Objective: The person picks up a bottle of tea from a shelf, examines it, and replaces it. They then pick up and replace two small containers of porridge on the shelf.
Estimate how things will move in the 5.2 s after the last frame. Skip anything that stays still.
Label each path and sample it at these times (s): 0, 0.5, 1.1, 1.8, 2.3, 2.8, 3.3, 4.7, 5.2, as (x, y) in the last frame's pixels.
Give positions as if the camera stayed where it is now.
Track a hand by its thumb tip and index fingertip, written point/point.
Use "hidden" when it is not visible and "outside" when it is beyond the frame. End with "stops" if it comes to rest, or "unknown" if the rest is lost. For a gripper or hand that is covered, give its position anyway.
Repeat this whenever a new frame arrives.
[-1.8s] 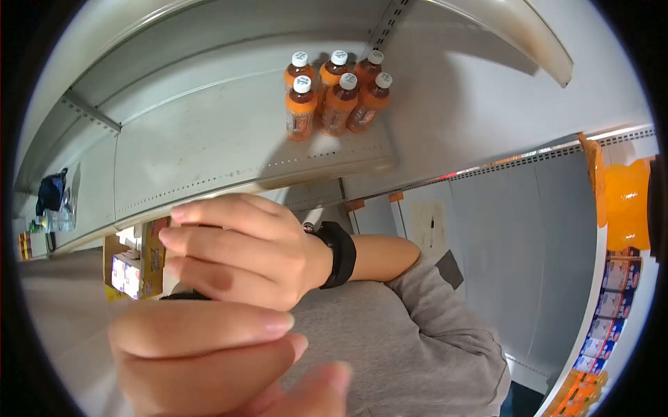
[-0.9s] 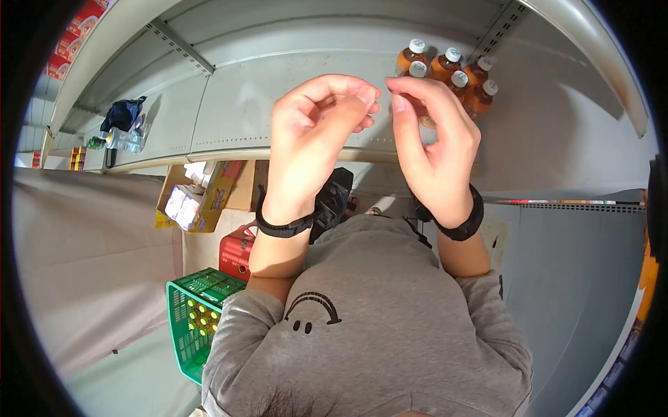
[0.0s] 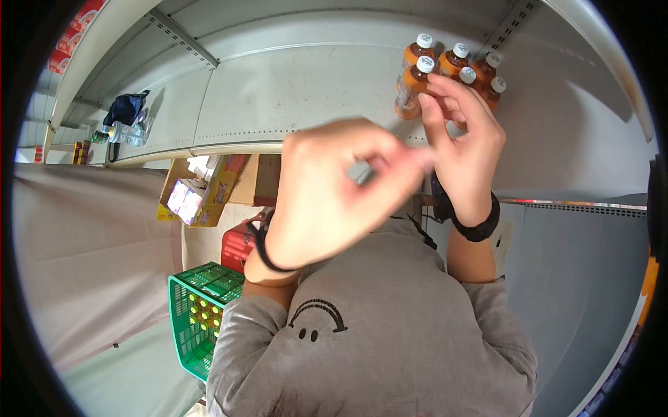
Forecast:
left hand: (415, 167)/(401, 164) (429, 339)/(403, 266) (425, 318)/(421, 246) (378, 127)/(386, 135) (346, 153)/(361, 152) unknown
right hand: (429, 96)/(435, 91) (433, 119)/(438, 114) (427, 118)/(436, 118) (411, 135)/(414, 129) (407, 154)/(412, 150) unknown

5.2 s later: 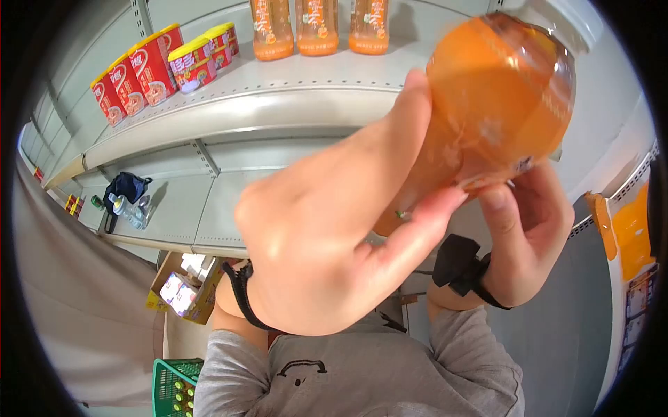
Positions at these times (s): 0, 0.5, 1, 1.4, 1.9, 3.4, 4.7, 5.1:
orange tea bottle with white cap: (480, 120) (379, 198) (357, 211) (358, 212) (356, 213) (356, 183) stops
left hand: (415, 199)/(412, 86) (369, 229)/(356, 192) (356, 222)/(344, 206) (354, 223)/(345, 206) (349, 226)/(344, 212) (354, 205)/(356, 197) (405, 257)/(405, 239) (406, 288)/(406, 258)
right hand: (493, 182)/(492, 143) (380, 229)/(388, 208) (360, 225)/(365, 210) (358, 223)/(363, 210) (361, 229)/(367, 219) (354, 206)/(356, 197) (444, 265)/(420, 249) (453, 316)/(460, 312)

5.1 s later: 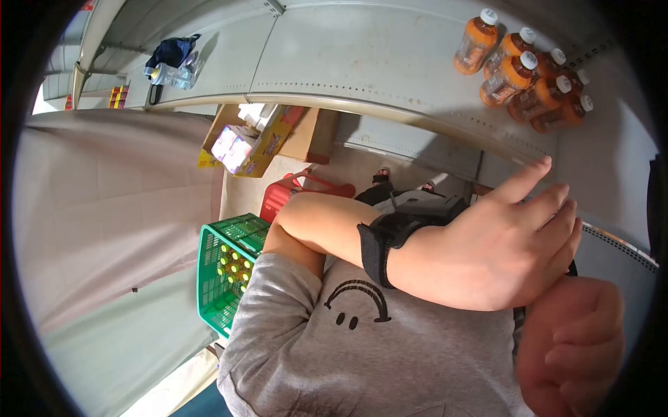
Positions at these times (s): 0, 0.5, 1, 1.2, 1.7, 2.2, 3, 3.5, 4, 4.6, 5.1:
orange tea bottle with white cap: hidden hidden hidden hidden hidden hidden hidden hidden hidden (564, 112) (482, 96)
left hand: (547, 272)/(569, 225) (528, 300)/(554, 256) (521, 317)/(551, 273) (528, 318)/(559, 273) unknown

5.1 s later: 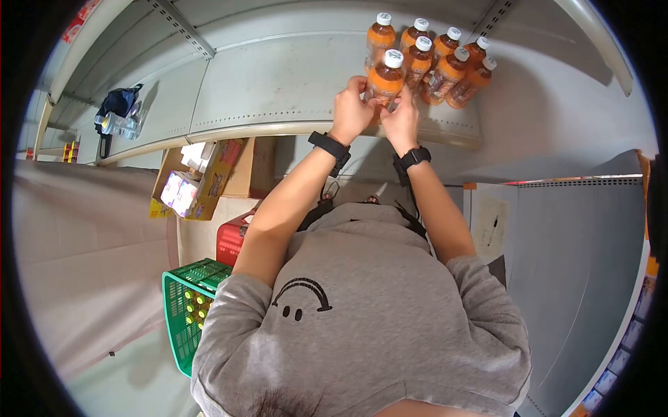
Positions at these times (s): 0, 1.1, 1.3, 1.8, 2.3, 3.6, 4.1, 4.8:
orange tea bottle with white cap: (384, 83) (380, 62) (380, 59) (380, 55) stops
left hand: (376, 99)/(367, 81) (376, 80)/(363, 65) (374, 78)/(362, 63) (373, 77)/(362, 61) (377, 88)/(369, 83) (353, 90)/(356, 84) (343, 44)/(351, 33) unknown
right hand: (382, 108)/(400, 86) (382, 87)/(398, 67) (381, 85)/(398, 65) (381, 82)/(397, 63) (381, 100)/(391, 85) (362, 99)/(358, 85) (359, 83)/(353, 43) unknown

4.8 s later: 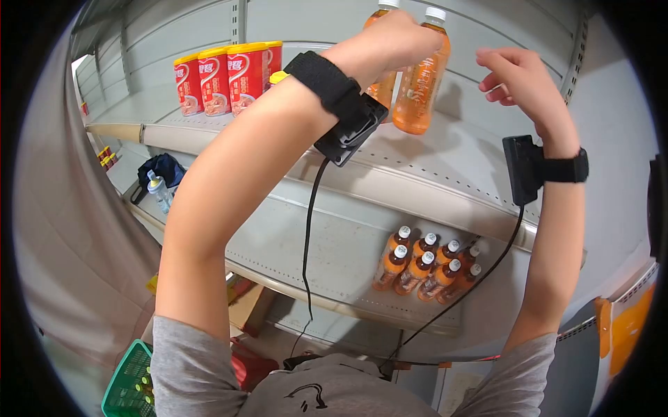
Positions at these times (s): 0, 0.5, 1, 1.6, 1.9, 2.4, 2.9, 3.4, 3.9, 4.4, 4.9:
orange tea bottle with white cap: (421, 77) (421, 77) (421, 77) (421, 77) (421, 77) (424, 109) (446, 63) (465, 117) (435, 259) (370, 290) (358, 285)
left hand: (434, 45)/(423, 48) (439, 71)/(429, 72) (433, 73)/(437, 81) (437, 77)/(436, 82) (438, 83)/(433, 84) (445, 85)/(442, 82) (454, 56)/(454, 43) (467, 90)/(453, 56) (404, 300)/(398, 248) (359, 302)/(362, 286) (353, 294)/(353, 277)
right hand: (477, 50)/(479, 65) (461, 66)/(462, 77) (432, 79)/(433, 89) (436, 79)/(439, 86) (429, 80)/(443, 80) (443, 89)/(445, 83) (457, 61)/(460, 49) (528, 126)/(514, 79) (432, 302)/(456, 254) (370, 306)/(379, 289) (358, 296)/(368, 282)

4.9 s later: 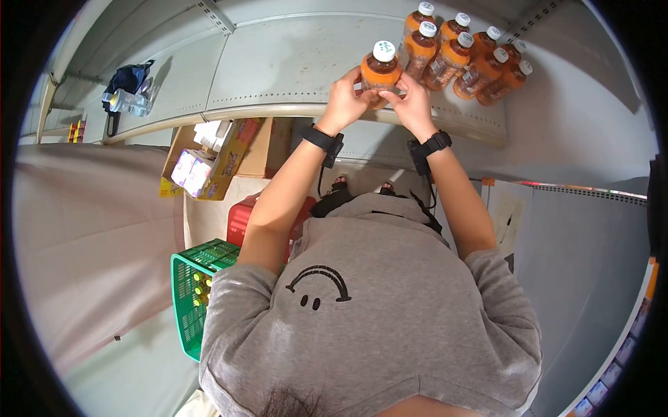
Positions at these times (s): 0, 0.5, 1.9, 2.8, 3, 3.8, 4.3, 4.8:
orange tea bottle with white cap: (379, 75) (378, 71) (380, 38) (382, 29) stops
left hand: (375, 90)/(370, 67) (372, 86)/(370, 67) (378, 64)/(374, 51) (379, 54)/(379, 41) (377, 58)/(373, 48) (522, 186)/(516, 157) (536, 226)/(520, 206) (537, 229)/(517, 212)
right hand: (382, 92)/(392, 72) (381, 87)/(388, 70) (380, 76)/(391, 58) (377, 65)/(390, 46) (377, 73)/(379, 61) unknown

